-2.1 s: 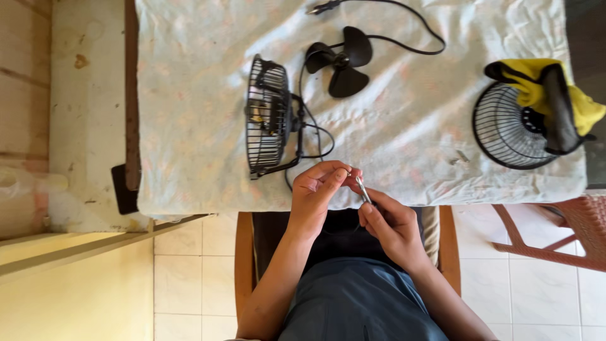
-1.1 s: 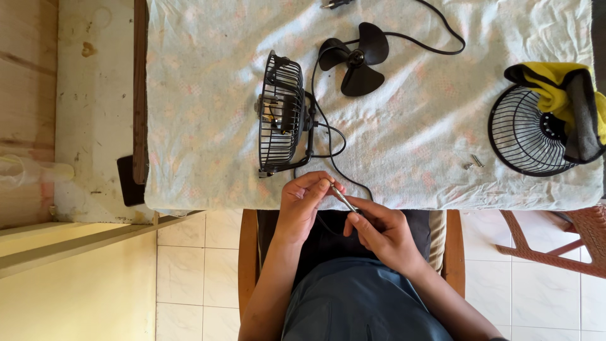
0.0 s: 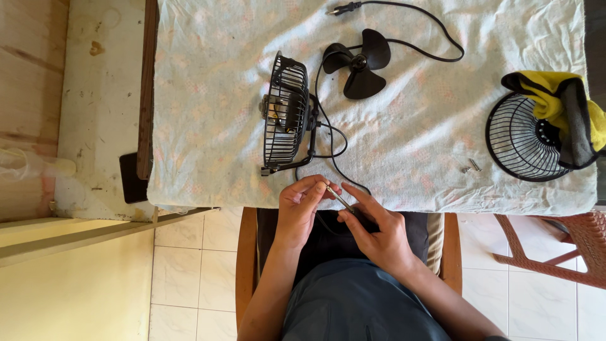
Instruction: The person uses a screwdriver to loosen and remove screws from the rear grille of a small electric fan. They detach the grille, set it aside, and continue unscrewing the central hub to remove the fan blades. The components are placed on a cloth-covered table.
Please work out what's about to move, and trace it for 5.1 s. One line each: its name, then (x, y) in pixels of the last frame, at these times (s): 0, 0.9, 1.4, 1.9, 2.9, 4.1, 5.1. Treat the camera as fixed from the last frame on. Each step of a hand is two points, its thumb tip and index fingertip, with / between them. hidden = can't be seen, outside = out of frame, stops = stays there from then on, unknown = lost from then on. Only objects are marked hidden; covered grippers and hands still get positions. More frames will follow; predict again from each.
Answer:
black fan body with wire grille and stand: (287, 114) (287, 114) (287, 114) (291, 98) (260, 124) (266, 122) (270, 118)
black-handled screwdriver: (352, 210) (351, 133) (349, 86) (333, 99) (327, 112) (323, 115) (327, 117)
small silver screw: (327, 186) (328, 117) (329, 70) (311, 85) (296, 106) (293, 108) (292, 115)
left hand: (321, 185)/(329, 180) (318, 181)/(322, 174) (320, 183)/(324, 179) (299, 81)/(303, 66) (270, 102)/(273, 91) (272, 102)/(279, 86) (274, 103)/(279, 87)
right hand: (344, 215)/(348, 183) (346, 201)/(331, 173) (348, 90)/(329, 66) (330, 103)/(312, 83) (321, 116)/(298, 111) (315, 121)/(313, 113) (327, 126)/(312, 116)

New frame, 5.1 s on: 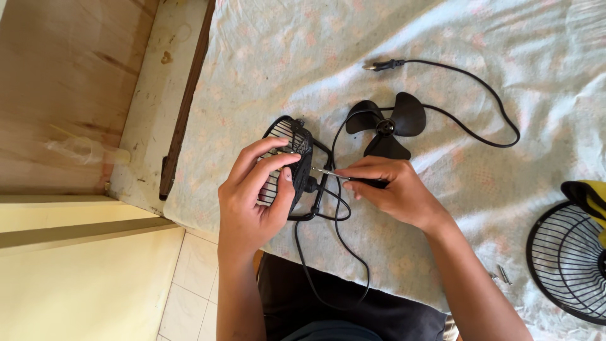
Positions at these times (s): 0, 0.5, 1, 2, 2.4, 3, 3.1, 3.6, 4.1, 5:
right hand: (348, 188)/(335, 173) (346, 186)/(347, 172) (343, 184)/(343, 171) (347, 190)/(352, 178) (346, 183)/(344, 176) (346, 186)/(350, 175) (344, 189)/(352, 174) (340, 182)/(347, 174) (337, 179)/(345, 192) (374, 179)/(339, 161)

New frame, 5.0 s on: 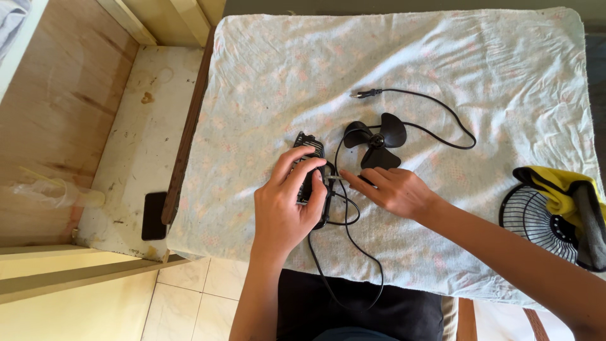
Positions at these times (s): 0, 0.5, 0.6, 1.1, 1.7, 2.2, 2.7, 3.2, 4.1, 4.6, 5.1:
right hand: (372, 183)/(343, 170) (349, 187)/(348, 189) (350, 189)/(348, 179) (367, 183)/(345, 169) (349, 181)/(346, 191) (370, 189)/(350, 170) (353, 179)/(352, 179) (355, 193)/(354, 182) (353, 184)/(355, 186) (356, 185)/(354, 173) (350, 181)/(353, 188)

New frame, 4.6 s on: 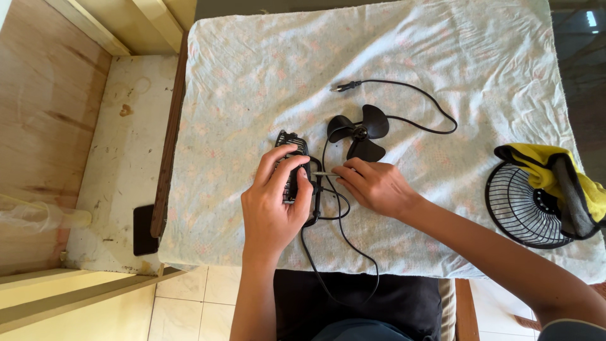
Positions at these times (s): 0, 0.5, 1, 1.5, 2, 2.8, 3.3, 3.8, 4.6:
right hand: (339, 182)/(337, 170) (334, 177)/(337, 184) (339, 182)/(336, 169) (329, 185)/(347, 201) (339, 192)/(340, 186) (337, 178)/(340, 175) (342, 181)/(336, 169) (335, 176)/(331, 177) (342, 183)/(335, 169)

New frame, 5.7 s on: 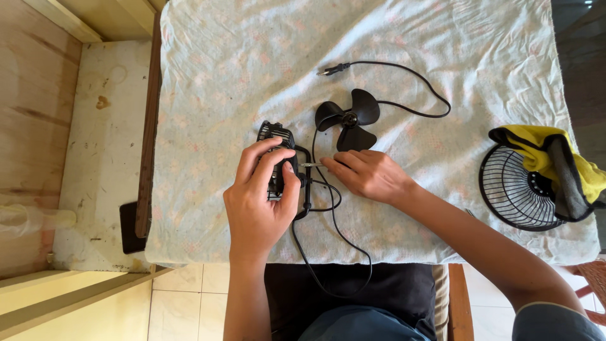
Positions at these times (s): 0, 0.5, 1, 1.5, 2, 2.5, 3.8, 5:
right hand: (338, 170)/(326, 158) (321, 163)/(328, 173) (329, 173)/(325, 159) (326, 163)/(321, 170) (333, 174)/(326, 157) (327, 169)/(321, 161) (323, 176)/(314, 165) (323, 174)/(312, 165)

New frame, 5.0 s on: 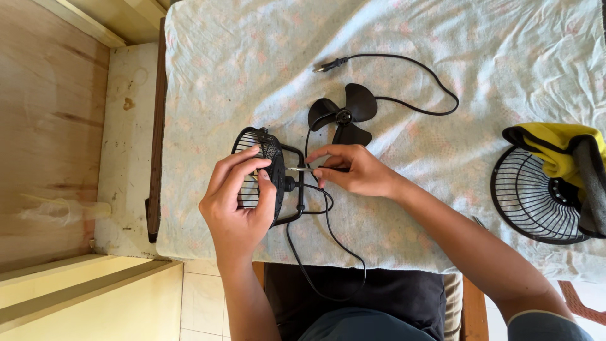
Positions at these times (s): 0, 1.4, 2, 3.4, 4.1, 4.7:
black-handled screwdriver: (319, 170) (314, 171) (316, 171) (318, 183) (316, 186) (313, 186)
right hand: (318, 176)/(308, 166) (317, 173)/(308, 174) (318, 170)/(308, 172) (316, 191)/(306, 179) (312, 193)/(306, 180) (315, 185)/(308, 190)

